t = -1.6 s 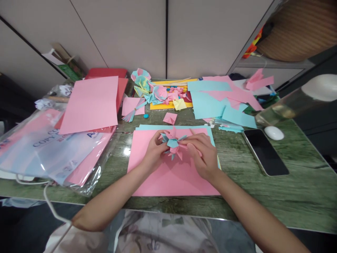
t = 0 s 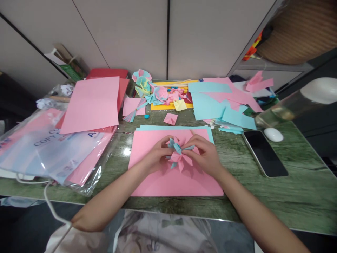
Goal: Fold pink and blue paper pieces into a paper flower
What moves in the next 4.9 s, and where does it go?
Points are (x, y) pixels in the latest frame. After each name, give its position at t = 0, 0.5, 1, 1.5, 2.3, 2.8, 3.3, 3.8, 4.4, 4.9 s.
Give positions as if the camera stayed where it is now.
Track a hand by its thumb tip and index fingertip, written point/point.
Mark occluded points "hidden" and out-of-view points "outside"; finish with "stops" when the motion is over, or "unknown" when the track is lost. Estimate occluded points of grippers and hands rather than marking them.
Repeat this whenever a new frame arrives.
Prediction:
pink and blue paper flower: (180, 153) (177, 152) (176, 152) (173, 145) (175, 148) (175, 146) (173, 144) (174, 143) (175, 145) (176, 150)
left hand: (177, 154)/(177, 143) (176, 155)/(176, 143) (176, 156)/(177, 145) (173, 149)/(172, 139) (175, 152)/(174, 140) (175, 150)/(174, 139) (174, 146)/(170, 138) (175, 147)/(169, 136) (177, 150)/(169, 139) (177, 156)/(170, 144)
right hand: (183, 152)/(182, 150) (185, 154)/(181, 153) (184, 154)/(182, 156) (184, 154)/(183, 147) (182, 149)/(185, 153) (181, 147)/(185, 152) (187, 145)/(185, 146) (186, 148)/(183, 146) (187, 149)/(185, 148) (188, 151)/(188, 152)

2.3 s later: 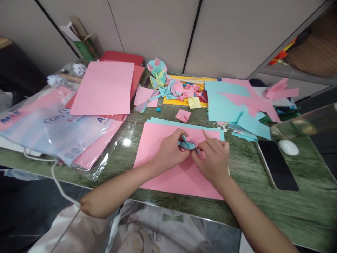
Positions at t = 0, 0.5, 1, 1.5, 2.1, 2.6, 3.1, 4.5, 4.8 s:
right hand: (196, 148)/(198, 152) (194, 146)/(198, 152) (203, 145)/(200, 145) (201, 148)/(198, 145) (203, 149)/(203, 147) (205, 151)/(206, 152) (202, 151)/(204, 151) (197, 152)/(195, 153) (195, 153)/(193, 154)

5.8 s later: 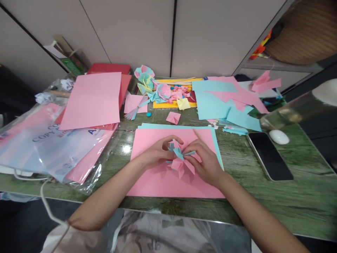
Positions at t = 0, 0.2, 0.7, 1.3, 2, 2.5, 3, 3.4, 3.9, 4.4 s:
pink and blue paper flower: (181, 158) (185, 148) (184, 145) (182, 146) (181, 147) (182, 145) (179, 144) (178, 145) stops
left hand: (179, 158)/(181, 144) (175, 143)/(175, 132) (182, 152)/(183, 150) (179, 147)/(175, 148) (178, 143)/(176, 149) (175, 140)/(172, 139) (177, 145)/(178, 139) (177, 145)/(179, 142) (178, 148)/(181, 139) (178, 149)/(182, 140)
right hand: (186, 156)/(184, 154) (190, 148)/(188, 147) (189, 149)/(187, 147) (188, 151)/(186, 148) (187, 153)/(184, 150) (188, 147)/(185, 146) (191, 142)/(188, 136) (184, 147)/(184, 133) (187, 145)/(186, 137) (187, 148)/(181, 143)

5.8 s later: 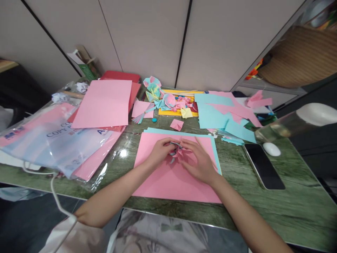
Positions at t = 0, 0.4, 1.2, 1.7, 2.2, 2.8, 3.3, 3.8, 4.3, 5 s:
pink and blue paper flower: (177, 151) (179, 153) (183, 147) (185, 153) (185, 162) (188, 167) (190, 169) (191, 172) (190, 162) (185, 149)
left hand: (177, 147)/(181, 144) (179, 150)/(183, 147) (179, 151)/(184, 137) (191, 171)/(189, 140) (193, 169)/(191, 151) (190, 168)/(194, 162) (193, 170)/(195, 166) (194, 177)/(197, 168) (192, 165)/(188, 160) (176, 142)/(177, 141)
right hand: (182, 160)/(180, 144) (178, 159)/(181, 144) (195, 146)/(189, 139) (192, 148)/(189, 149) (190, 149)/(190, 150) (191, 149)/(190, 149) (193, 151)/(192, 150) (196, 154)/(194, 152) (195, 158)/(191, 159) (196, 151)/(195, 144)

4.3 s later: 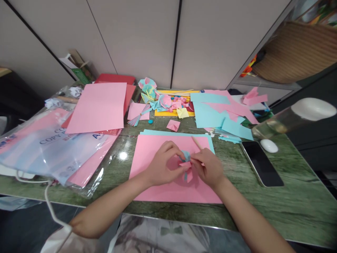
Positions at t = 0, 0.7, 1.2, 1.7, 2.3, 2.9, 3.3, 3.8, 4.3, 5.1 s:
pink and blue paper flower: (186, 164) (181, 150) (180, 149) (180, 151) (177, 162) (178, 166) (178, 167) (177, 164) (178, 166) (180, 165)
left hand: (188, 167)/(184, 162) (171, 144)/(172, 143) unknown
right hand: (191, 159)/(188, 161) (192, 151)/(191, 145) (192, 146)/(192, 142) (192, 147)/(192, 141) (184, 152)/(182, 144) (184, 152)/(182, 149) (184, 152)/(179, 148) (184, 152)/(180, 147) (183, 153)/(182, 150) (185, 153)/(185, 151)

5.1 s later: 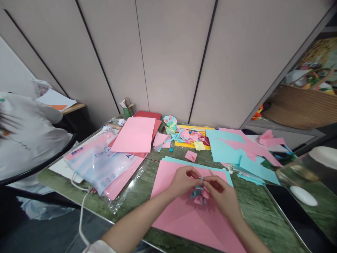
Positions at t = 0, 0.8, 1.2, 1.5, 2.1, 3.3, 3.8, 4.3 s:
left hand: (204, 182)/(201, 178) (202, 184)/(199, 179) (204, 184)/(201, 181) (205, 185)/(202, 182) (203, 183)/(202, 180) (206, 184)/(201, 180) (206, 186)/(201, 182) (205, 189)/(199, 185)

